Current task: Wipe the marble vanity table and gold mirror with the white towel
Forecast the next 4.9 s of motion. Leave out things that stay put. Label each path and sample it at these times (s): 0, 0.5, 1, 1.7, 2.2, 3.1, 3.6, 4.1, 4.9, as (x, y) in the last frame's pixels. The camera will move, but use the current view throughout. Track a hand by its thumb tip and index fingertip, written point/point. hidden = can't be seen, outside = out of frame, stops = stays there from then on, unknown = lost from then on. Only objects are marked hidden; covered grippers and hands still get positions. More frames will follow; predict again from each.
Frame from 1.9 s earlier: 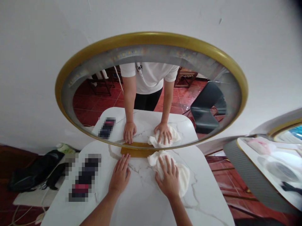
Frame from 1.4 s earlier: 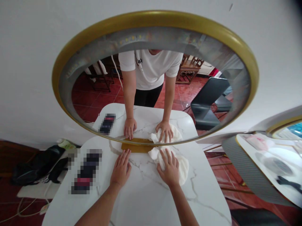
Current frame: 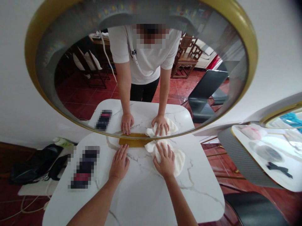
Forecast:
white towel: (166, 157) (168, 157) (167, 157) (167, 155) (164, 163) (164, 162) (167, 156) (163, 160) (150, 159)
right hand: (158, 157)/(158, 145) (158, 157)/(160, 145) (158, 156)/(159, 144) (159, 155)/(160, 142) (155, 166)/(156, 152) (155, 164)/(156, 151) (158, 154)/(160, 143) (152, 159)/(157, 147) (139, 161)/(142, 147)

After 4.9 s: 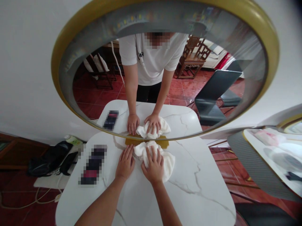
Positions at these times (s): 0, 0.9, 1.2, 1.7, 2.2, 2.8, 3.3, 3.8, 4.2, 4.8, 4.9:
white towel: (156, 161) (152, 160) (151, 160) (171, 162) (148, 160) (174, 162) (152, 159) (161, 161) (173, 162) (173, 161) (172, 164)

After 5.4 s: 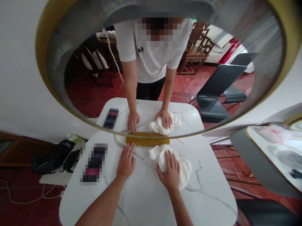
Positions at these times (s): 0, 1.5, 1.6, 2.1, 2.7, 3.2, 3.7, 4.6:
white towel: (171, 165) (171, 158) (171, 158) (163, 163) (147, 163) (134, 167) (133, 165) (129, 158)
right hand: (160, 165)/(166, 152) (160, 155)/(167, 145) (160, 154)/(167, 144) (151, 160)/(159, 149) (133, 159)/(144, 148) (138, 160)/(141, 150) (154, 156)/(158, 145) (157, 155)/(161, 144)

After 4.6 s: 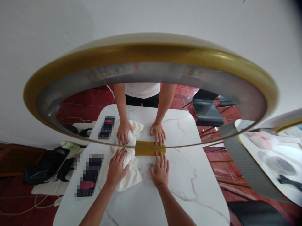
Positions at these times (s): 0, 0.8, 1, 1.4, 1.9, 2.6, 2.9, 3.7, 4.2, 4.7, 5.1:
white towel: (126, 170) (140, 175) (129, 173) (123, 171) (123, 174) (139, 177) (142, 176) (121, 172) (129, 175) (137, 176) (123, 173)
left hand: (126, 162)/(126, 151) (146, 170)/(147, 156) (135, 166)/(134, 154) (127, 162)/(128, 150) (129, 166)/(131, 154) (145, 170)/(147, 156) (150, 170)/(150, 156) (128, 160)/(128, 150) (136, 168)/(139, 155) (144, 167)/(145, 155) (128, 164)/(128, 152)

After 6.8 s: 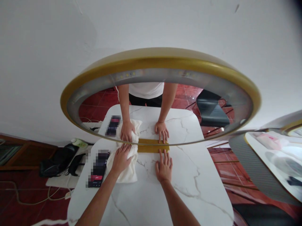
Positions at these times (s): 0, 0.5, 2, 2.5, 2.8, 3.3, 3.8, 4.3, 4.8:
white towel: (124, 164) (125, 168) (136, 171) (145, 171) (131, 170) (140, 174) (131, 169) (130, 171) (130, 168)
left hand: (130, 155)/(132, 145) (133, 160)/(135, 150) (142, 163)/(144, 151) (152, 164)/(153, 152) (136, 163)/(137, 151) (144, 168)/(146, 155) (128, 158)/(126, 147) (126, 161)/(126, 150) (127, 156)/(127, 146)

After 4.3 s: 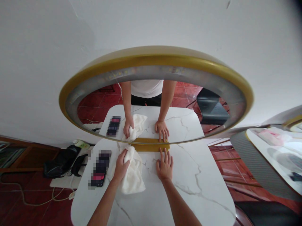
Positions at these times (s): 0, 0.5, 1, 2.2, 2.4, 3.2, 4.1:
white towel: (131, 170) (131, 166) (132, 171) (134, 173) (134, 173) (147, 176) (135, 175)
left hand: (127, 160)/(127, 149) (128, 156)/(127, 145) (128, 161)/(127, 151) (129, 162)/(127, 151) (130, 164)/(128, 152) (144, 166)/(142, 153) (134, 164)/(135, 153)

